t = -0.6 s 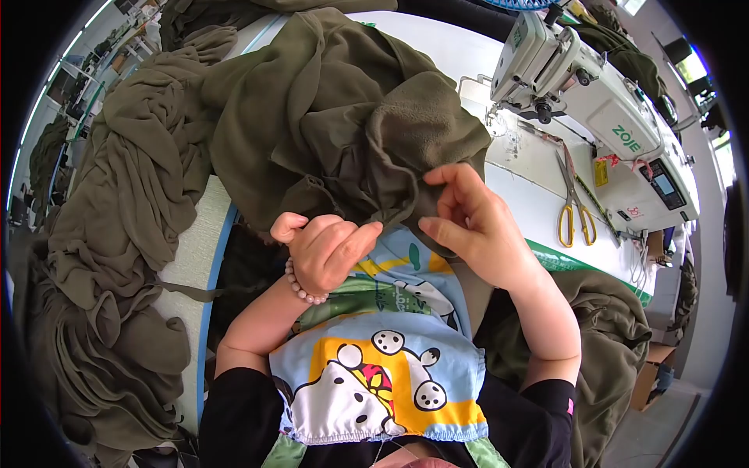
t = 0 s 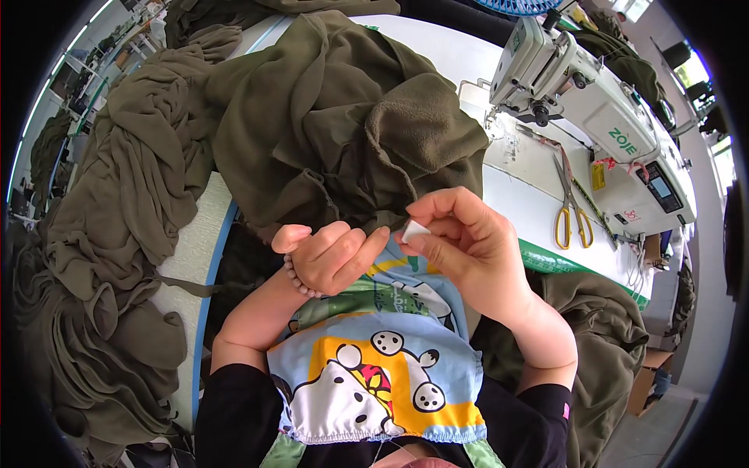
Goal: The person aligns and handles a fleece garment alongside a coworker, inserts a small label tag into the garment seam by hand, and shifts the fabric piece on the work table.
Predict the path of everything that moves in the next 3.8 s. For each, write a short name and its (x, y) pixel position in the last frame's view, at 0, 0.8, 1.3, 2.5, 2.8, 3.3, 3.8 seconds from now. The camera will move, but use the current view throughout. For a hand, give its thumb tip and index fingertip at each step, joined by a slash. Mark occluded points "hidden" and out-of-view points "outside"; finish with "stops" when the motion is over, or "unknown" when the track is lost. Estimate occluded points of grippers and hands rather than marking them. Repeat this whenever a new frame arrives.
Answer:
olive green fleece garment: (349, 131) (346, 134) (345, 134) (327, 71) (327, 65) (356, 96) (368, 107)
small white label tag: (414, 232) (404, 232) (471, 213) hidden hidden hidden hidden
left hand: (364, 241)/(379, 229) (365, 246)/(381, 239) (368, 246)/(381, 237) (288, 95)/(306, 76) (288, 76)/(297, 65) (341, 167)/(355, 148) (364, 49)/(377, 46)
right hand: (416, 242)/(412, 222) (407, 237)/(408, 222) (474, 216)/(476, 196) (607, 237)/(610, 234) (564, 196)/(567, 187) (386, 199)/(418, 160) (381, 255)/(365, 219)

